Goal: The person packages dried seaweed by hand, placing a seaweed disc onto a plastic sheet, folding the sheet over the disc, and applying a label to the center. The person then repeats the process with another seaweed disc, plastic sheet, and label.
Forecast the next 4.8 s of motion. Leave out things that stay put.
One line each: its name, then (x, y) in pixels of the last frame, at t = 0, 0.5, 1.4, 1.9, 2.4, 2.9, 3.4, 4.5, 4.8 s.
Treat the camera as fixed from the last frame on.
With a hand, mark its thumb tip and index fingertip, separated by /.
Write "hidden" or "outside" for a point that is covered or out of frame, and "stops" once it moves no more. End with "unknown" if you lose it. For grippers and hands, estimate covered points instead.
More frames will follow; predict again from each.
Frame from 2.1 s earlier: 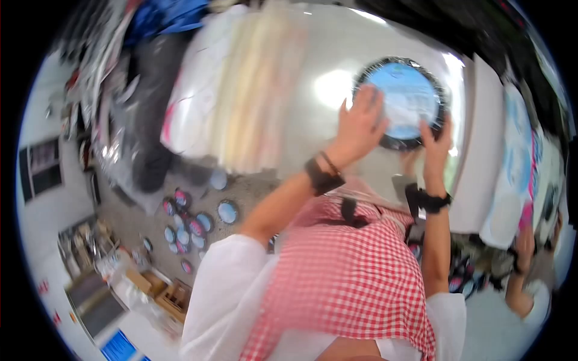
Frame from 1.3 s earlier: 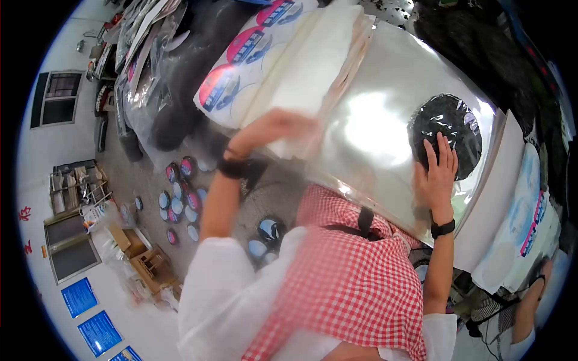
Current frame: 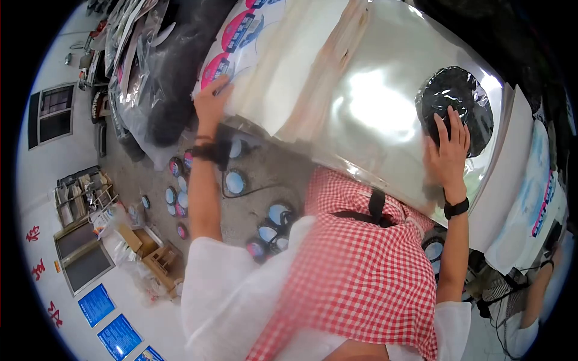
plastic-wrapped seaweed disc: (456, 113) (456, 112) (456, 110) (446, 99) (454, 98) (275, 21) hidden hidden hidden
dark seaweed disc: hidden hidden hidden hidden hidden (490, 7) (486, 5) (464, 115) (457, 118)
round pink and blue label: (222, 70) (221, 68) (166, 72) (500, 58) (482, 100) hidden hidden hidden hidden
left hand: (232, 86)/(227, 78) (227, 83)/(223, 79) (145, 95)/(149, 91) (419, 81)/(423, 57) (451, 132)/(464, 115) (307, 37)/(322, 6) (412, 36)/(419, 41) (396, 124)/(391, 111) (363, 161)/(365, 149)
right hand: (433, 137)/(437, 114) (433, 136)/(437, 112) (441, 140)/(451, 115) (456, 135)/(474, 121) (455, 137)/(476, 120) (488, 89)/(491, 67) (481, 31)/(480, 17) (431, 126)/(444, 103) (430, 126)/(441, 103)

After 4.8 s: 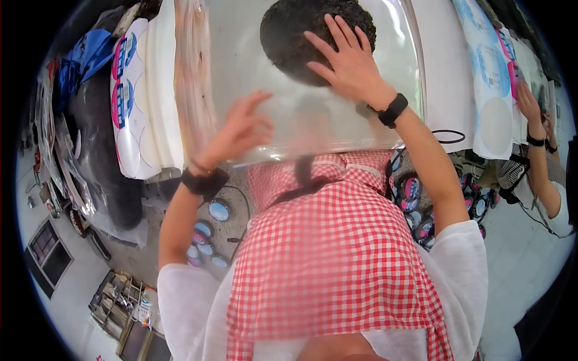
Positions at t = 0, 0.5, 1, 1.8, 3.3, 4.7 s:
dark seaweed disc: (316, 38) (315, 36) (317, 39) (319, 36) outside (318, 11)
clear plastic sheet: (312, 72) (311, 78) (310, 78) (312, 52) (311, 31) (311, 50)
left hand: (269, 141)/(263, 130) (268, 110)/(263, 108) (268, 121)/(261, 115) (281, 65)/(314, 45) (320, 35)/(317, 12) (326, 31)/(311, 6)
right hand: (312, 64)/(307, 34) (311, 60)/(307, 33) (312, 59)/(309, 34) (331, 71)/(330, 66) (331, 36)/(335, 16) (317, 33)/(311, 17)

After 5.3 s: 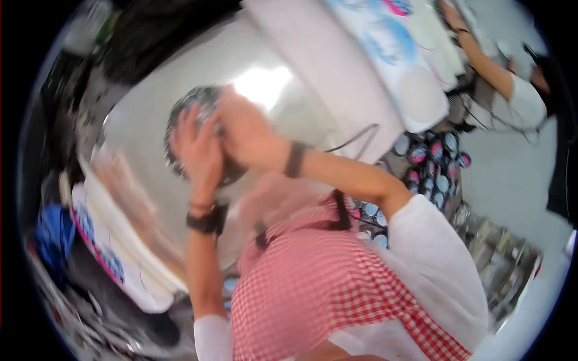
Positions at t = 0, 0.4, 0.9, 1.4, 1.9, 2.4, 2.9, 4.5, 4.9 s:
dark seaweed disc: (208, 137) (219, 133) (220, 136) (212, 139) (209, 138) (206, 144) (210, 137) (210, 127) (210, 122)
clear plastic sheet: (208, 137) (219, 133) (220, 136) (212, 139) (209, 138) (206, 144) (210, 137) (210, 127) (210, 122)
round pink and blue label: (112, 262) (112, 262) (112, 262) (112, 262) (112, 262) (112, 262) (112, 262) (90, 305) (180, 132)
round light blue label: (390, 42) (390, 42) (391, 41) (304, 95) (198, 146) (200, 147) (202, 149) hidden hidden
left hand: (210, 133)/(216, 112) (223, 133)/(218, 114) (221, 124)/(217, 111) (215, 127)/(200, 117) (228, 136)/(206, 120) (155, 177)/(148, 155) (201, 172)/(186, 160) (108, 331)/(105, 330) (208, 165)/(190, 142)
right hand: (224, 141)/(223, 99) (377, 56)/(380, 51) (377, 49)/(383, 42) (318, 101)/(309, 77) (211, 144)/(197, 115) (187, 151)/(175, 128) (231, 127)/(242, 87) (260, 134)/(255, 94) (240, 114)/(240, 78)

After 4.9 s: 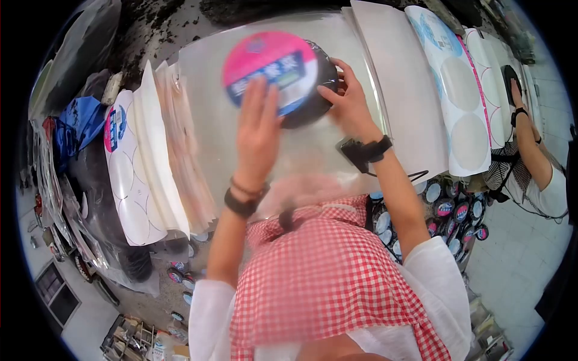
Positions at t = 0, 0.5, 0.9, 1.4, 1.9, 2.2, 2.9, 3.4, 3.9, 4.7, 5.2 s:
dark seaweed disc: (291, 84) (289, 79) (86, 287) hidden hidden hidden hidden hidden hidden hidden hidden
dark seaweed disc: hidden hidden outside outside (285, 111) (282, 111) (278, 108) (282, 93) (278, 95) stops
clear plastic sheet: (291, 84) (289, 79) (86, 287) hidden hidden hidden hidden hidden hidden hidden hidden
clear plastic sheet: (284, 117) (284, 117) (284, 117) (284, 117) (284, 117) (285, 128) (282, 97) (285, 89) (283, 90) (286, 96) (282, 101)
round pink and blue label: (269, 74) (292, 74) hidden hidden hidden hidden hidden hidden hidden hidden hidden
left hand: (277, 116)/(275, 86) (293, 79)/(287, 53) (101, 257)/(70, 234) (203, 116)/(221, 95) (254, 205)/(248, 199) (253, 192)/(251, 191) (301, 123)/(271, 100) (287, 116)/(272, 93) (281, 102)/(280, 95) (292, 98)/(271, 77) (292, 92)/(278, 68)
right hand: (319, 90)/(330, 60) (326, 90)/(332, 63) (298, 13)/outside (329, 20)/(315, 0) (296, 162)/(291, 122) (292, 157)/(283, 130) (308, 116)/(311, 98) (282, 123)/(280, 95) (287, 113)/(293, 90) (285, 109)/(285, 83) (279, 104)/(277, 89)

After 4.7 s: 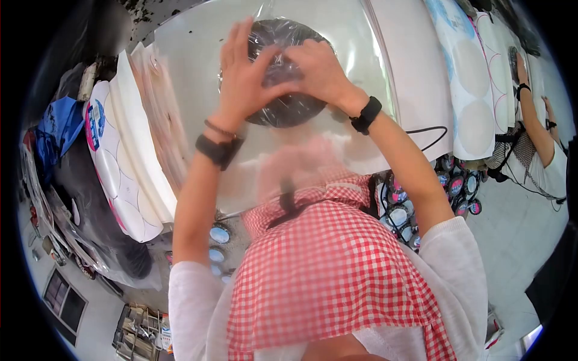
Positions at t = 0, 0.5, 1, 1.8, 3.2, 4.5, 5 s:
dark seaweed disc: (280, 73) (276, 72) (283, 72) (293, 62) (299, 58) (279, 75) (273, 76)
clear plastic sheet: (280, 68) (276, 74) (272, 75) (257, 86) (256, 86) (272, 76) (275, 77)
round light blue label: (445, 15) (445, 15) (445, 15) (445, 15) (454, 13) (358, 18) (274, 67)
left hand: (292, 74)/(267, 50) (292, 66)/(274, 38) (285, 57)/(290, 37) (289, 61)/(284, 63) (290, 61)/(285, 62) (289, 65)/(276, 44) (289, 81)/(265, 58)
right hand: (282, 85)/(282, 55) (275, 79)/(273, 63) (280, 76)/(284, 39) (436, 15)/(439, 12) (429, 19)/(446, 15) (388, 67)/(379, 31) (285, 70)/(278, 40)

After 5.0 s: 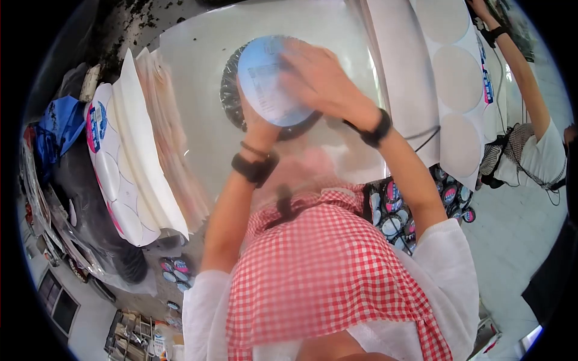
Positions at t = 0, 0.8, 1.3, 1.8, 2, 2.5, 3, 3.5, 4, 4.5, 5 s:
dark seaweed disc: (274, 88) (275, 93) (282, 68) (280, 65) (282, 66) (282, 67) (287, 66) (278, 64) (251, 69) hidden hidden
dark seaweed disc: hidden hidden hidden hidden hidden hidden hidden hidden hidden outside (370, 6)
clear plastic sheet: (274, 88) (275, 93) (282, 68) (280, 65) (282, 66) (282, 67) (287, 66) (278, 64) (251, 69) hidden hidden
round pink and blue label: (97, 126) (97, 126) (97, 126) (97, 126) (93, 123) (90, 119) (45, 275) (277, 64) (252, 74) hidden hidden
round light blue label: (276, 80) (274, 93) hidden hidden hidden hidden hidden hidden hidden hidden hidden
left hand: (288, 94)/(266, 70) (204, 101)/(202, 81) (104, 130)/(104, 122) (106, 118)/(102, 119) (108, 118)/(104, 119) (93, 123)/(93, 124) (63, 252)/(64, 259) (276, 99)/(282, 74) (196, 79)/(204, 63) (133, 206)/(180, 123) (225, 117)/(245, 97)
right hand: (286, 84)/(280, 54) (262, 137)/(248, 109) (292, 119)/(271, 92) (286, 122)/(269, 99) (287, 121)/(268, 98) (287, 119)/(270, 99) (320, 90)/(324, 61) (316, 89)/(329, 53) (313, 91)/(311, 53) outside (370, 31)/(358, 5)

